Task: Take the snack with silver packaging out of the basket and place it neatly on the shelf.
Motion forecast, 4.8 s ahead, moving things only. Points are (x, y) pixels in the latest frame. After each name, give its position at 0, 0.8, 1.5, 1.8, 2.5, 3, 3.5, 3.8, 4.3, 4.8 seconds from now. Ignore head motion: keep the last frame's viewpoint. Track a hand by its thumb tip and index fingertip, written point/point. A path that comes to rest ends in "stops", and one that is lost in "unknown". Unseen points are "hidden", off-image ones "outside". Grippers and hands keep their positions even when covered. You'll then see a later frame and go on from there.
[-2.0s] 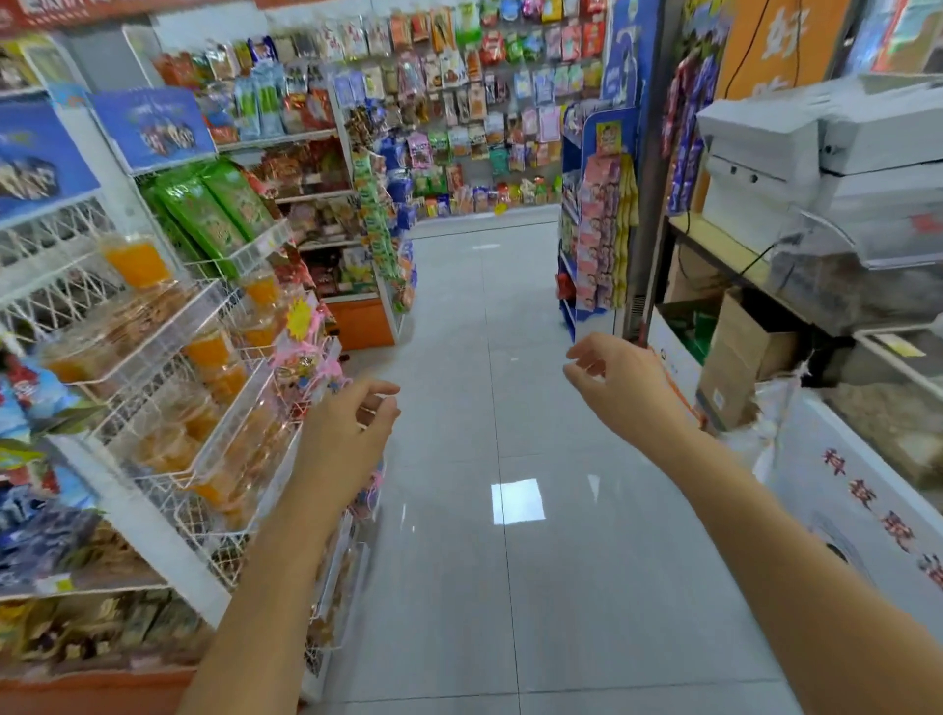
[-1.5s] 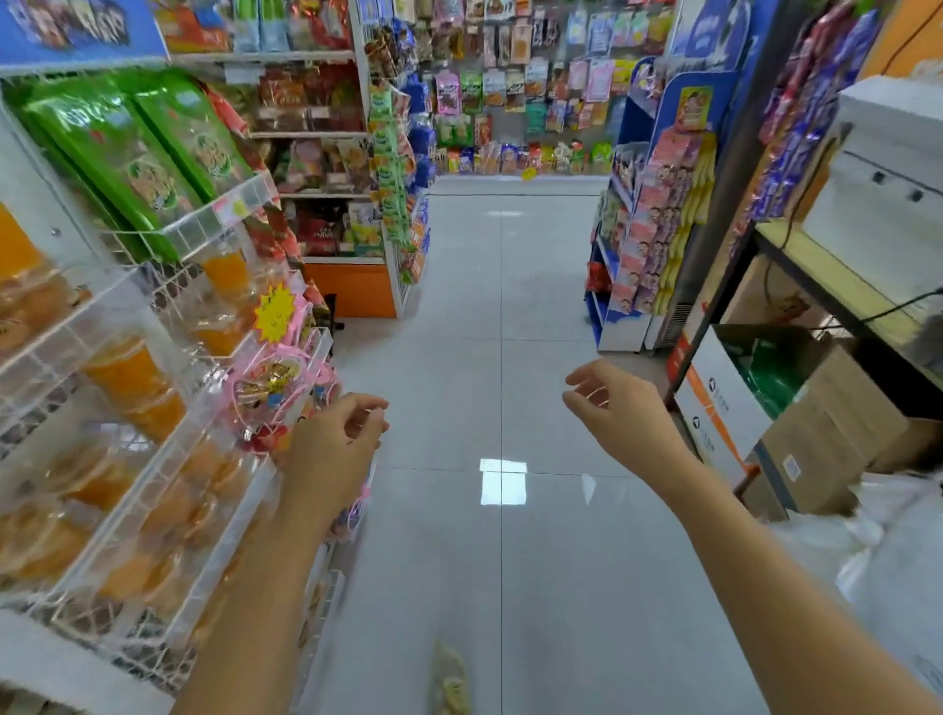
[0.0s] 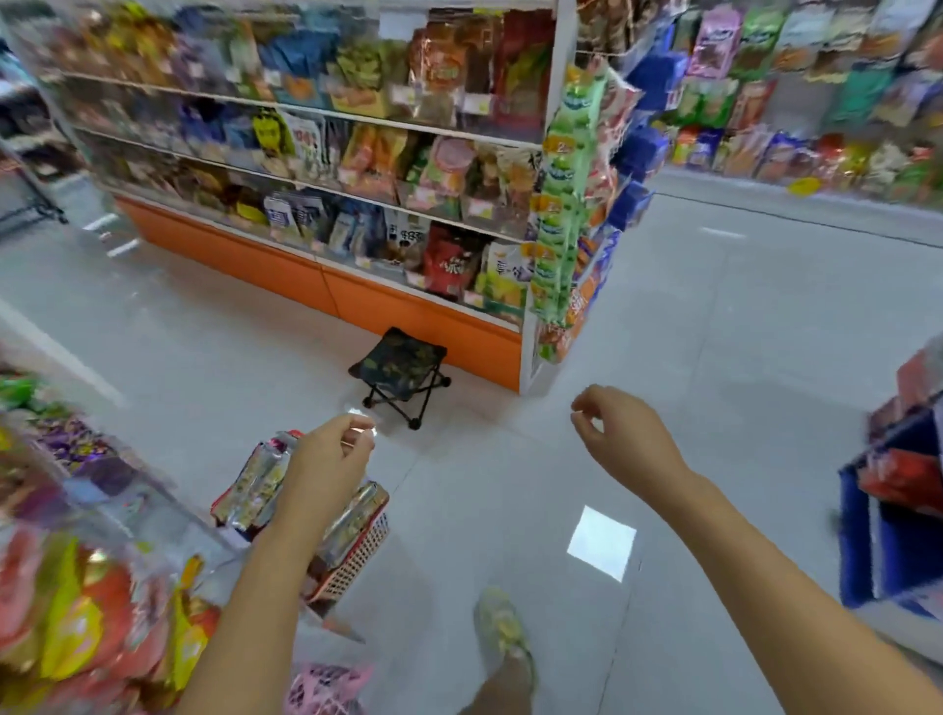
left hand: (370, 433)/(377, 427) (297, 287)/(301, 284) (236, 331)/(235, 329) (175, 368)/(177, 368) (143, 401)/(142, 401) (203, 429)/(198, 433) (246, 498)/(254, 501) (259, 514)/(259, 522) (250, 486)/(246, 518) (260, 464)/(263, 493)
right hand: (578, 412)/(575, 408) (413, 226)/(409, 224) (290, 223)/(280, 220) (216, 265)/(207, 267) (110, 328)/(105, 328) (120, 402)/(117, 411) (182, 472)/(174, 478) (213, 492)/(203, 506) (235, 485)/(221, 486) (258, 471)/(247, 474)

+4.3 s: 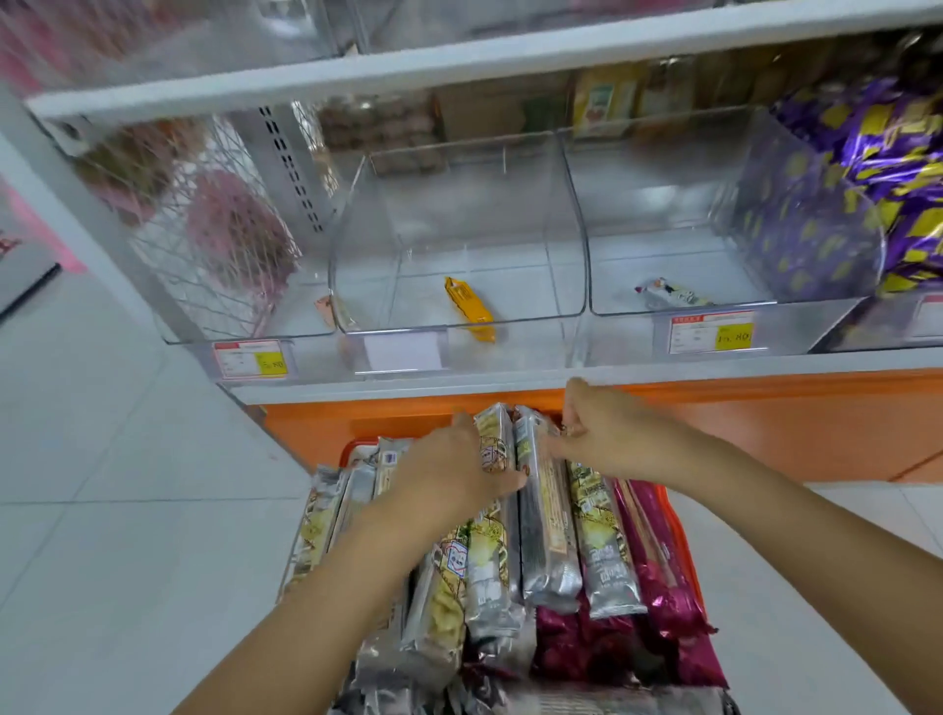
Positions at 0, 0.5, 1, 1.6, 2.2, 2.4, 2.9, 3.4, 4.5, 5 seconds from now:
silver and yellow snack pack: (494, 523) (508, 540) (453, 433) (427, 445) (261, 348) (232, 234) (35, 178) outside outside outside
silver and yellow snack pack: (547, 509) (563, 520) (568, 439) (544, 419) (298, 291) (276, 177) outside outside hidden hidden
left hand: (523, 473)/(467, 424) (537, 525)/(478, 483) (484, 448)/(476, 448) (445, 431)/(450, 418) (291, 294)/(325, 278) (262, 182)/(301, 177) (119, 124)/(192, 124) outside (28, 146)/(158, 164) unknown
right hand: (537, 440)/(573, 424) (538, 514)/(565, 492) (561, 433)/(530, 442) (522, 417)/(494, 397) (318, 330)/(335, 279) (304, 246)/(325, 181) (71, 361)/(132, 86) (68, 75)/outside unknown

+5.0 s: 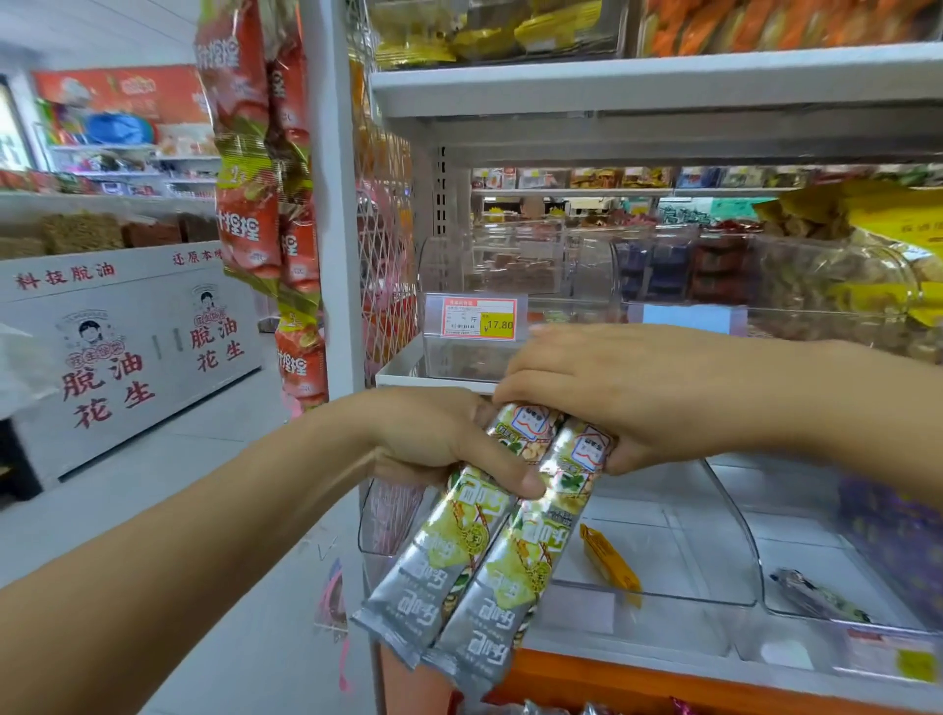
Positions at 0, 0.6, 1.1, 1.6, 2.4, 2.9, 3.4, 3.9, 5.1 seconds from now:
silver and yellow snack pack: (500, 378) (541, 218) (513, 228) (476, 298) (451, 360) stops
silver and yellow snack pack: hidden (544, 287) (552, 250) (519, 304) (490, 364) stops
silver and yellow snack pack: hidden hidden hidden hidden hidden hidden outside outside (567, 660)
silver and yellow snack pack: hidden hidden hidden hidden hidden hidden outside outside (624, 653)

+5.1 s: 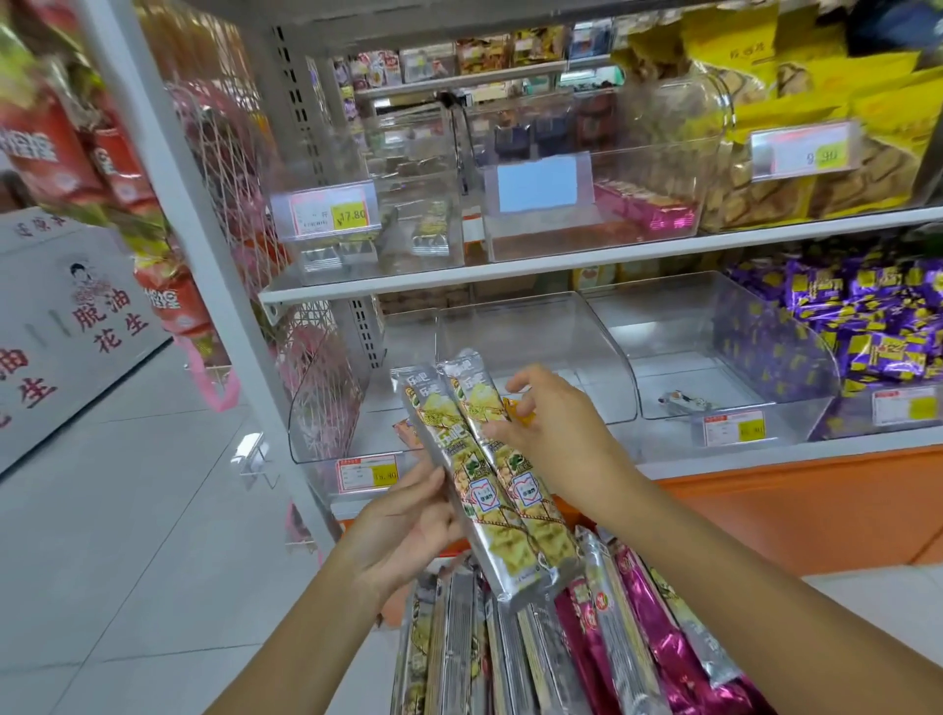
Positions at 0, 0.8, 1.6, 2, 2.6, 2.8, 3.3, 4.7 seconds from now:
silver and yellow snack pack: (467, 484) (403, 169) (367, 241) (377, 248) (374, 250) (394, 243) stops
silver and yellow snack pack: (511, 466) (434, 163) (405, 233) (417, 243) (430, 238) stops
left hand: (461, 483)/(480, 439) (314, 204)/(324, 169) (308, 214)/(303, 172) (314, 218)/(308, 177) (307, 223)/(295, 180) (303, 223)/(293, 180) (338, 295)/(313, 351) (468, 536)/(474, 536)
right hand: (480, 422)/(499, 389) (389, 163)/(392, 134) (350, 178)/(378, 168) (363, 214)/(402, 208) (309, 192)/(331, 199) (332, 201)/(341, 210) (344, 200)/(386, 209) (517, 589)/(535, 588)

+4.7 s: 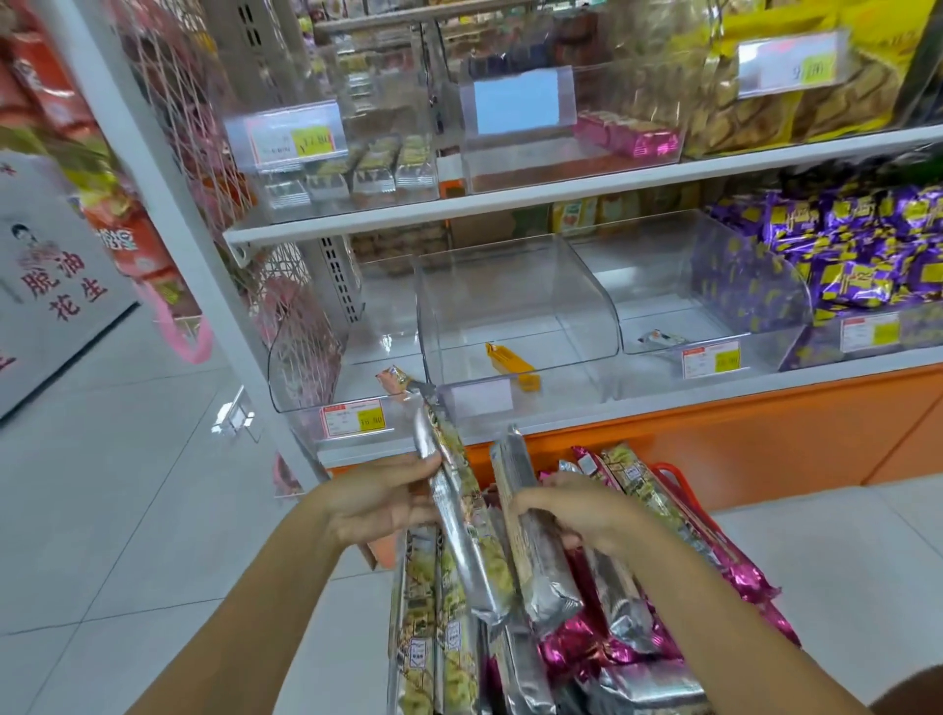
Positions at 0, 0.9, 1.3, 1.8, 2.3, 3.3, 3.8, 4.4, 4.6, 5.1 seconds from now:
silver and yellow snack pack: (460, 506) (458, 432) (425, 280) (349, 7) (350, 105) (361, 150) stops
silver and yellow snack pack: (533, 531) (495, 396) (463, 272) (400, 23) (400, 106) (414, 152) stops
silver and yellow snack pack: (418, 627) (418, 627) (418, 627) (418, 627) (418, 627) (418, 627) (418, 627) (424, 604) (455, 534) (493, 476)
silver and yellow snack pack: hidden hidden hidden hidden hidden (542, 458) (542, 458) (612, 552) (588, 509) (527, 447)
left hand: (456, 465)/(463, 468) (443, 390)/(464, 384) (418, 285)/(420, 272) (257, 122)/(249, 101) (255, 132)/(240, 78) (280, 186)/(276, 149) (449, 508)/(433, 516) (445, 554)/(409, 572) (465, 479)/(451, 501) (492, 424)/(496, 434)
right hand: (505, 515)/(522, 514) (470, 411)/(500, 395) (426, 340)/(466, 281) outside/(335, 7) (307, 67)/(344, 53) (348, 40)/(352, 56) (536, 457)/(549, 439) (592, 540)/(599, 526) (576, 501)/(579, 493) (520, 458)/(516, 431)

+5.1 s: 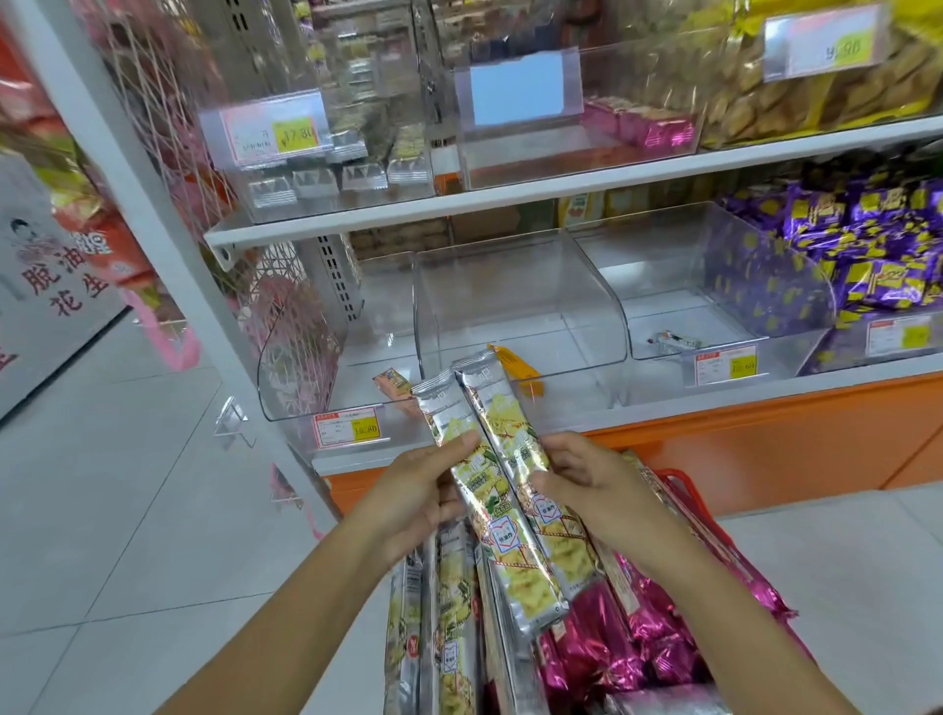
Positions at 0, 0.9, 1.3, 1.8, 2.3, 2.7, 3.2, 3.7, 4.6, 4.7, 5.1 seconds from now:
silver and yellow snack pack: (491, 501) (359, 55) (333, 23) (375, 131) (342, 105) (291, 112) (317, 127) (348, 144) stops
silver and yellow snack pack: (528, 472) (368, 37) (375, 52) (399, 124) (403, 132) stops
silver and yellow snack pack: (457, 627) (457, 627) (457, 627) (457, 627) (457, 627) (457, 627) (457, 627) (457, 627) (440, 671) (451, 623) (465, 551)
silver and yellow snack pack: (511, 656) (511, 656) (511, 656) (511, 656) (511, 656) (511, 656) (511, 656) (511, 656) (575, 557) (577, 551) (541, 532)
left hand: (491, 440)/(496, 447) (258, 108)/(233, 65) (268, 150)/(231, 72) (281, 164)/(226, 65) (283, 171)/(219, 62) (259, 180)/(208, 79) (319, 341)/(289, 389) (446, 611)/(430, 621) (491, 597)/(449, 571) (499, 569)/(467, 551) (502, 483)/(488, 489)
right hand: (521, 476)/(517, 447) (293, 3)/(366, 40) (283, 21)/(324, 10) (328, 81)/(353, 65) (293, 71)/(324, 63) (240, 93)/(264, 107) (299, 177)/(322, 176) (478, 585)/(493, 514) (543, 526)/(558, 503) (546, 532)/(561, 521) (520, 533)/(562, 539)

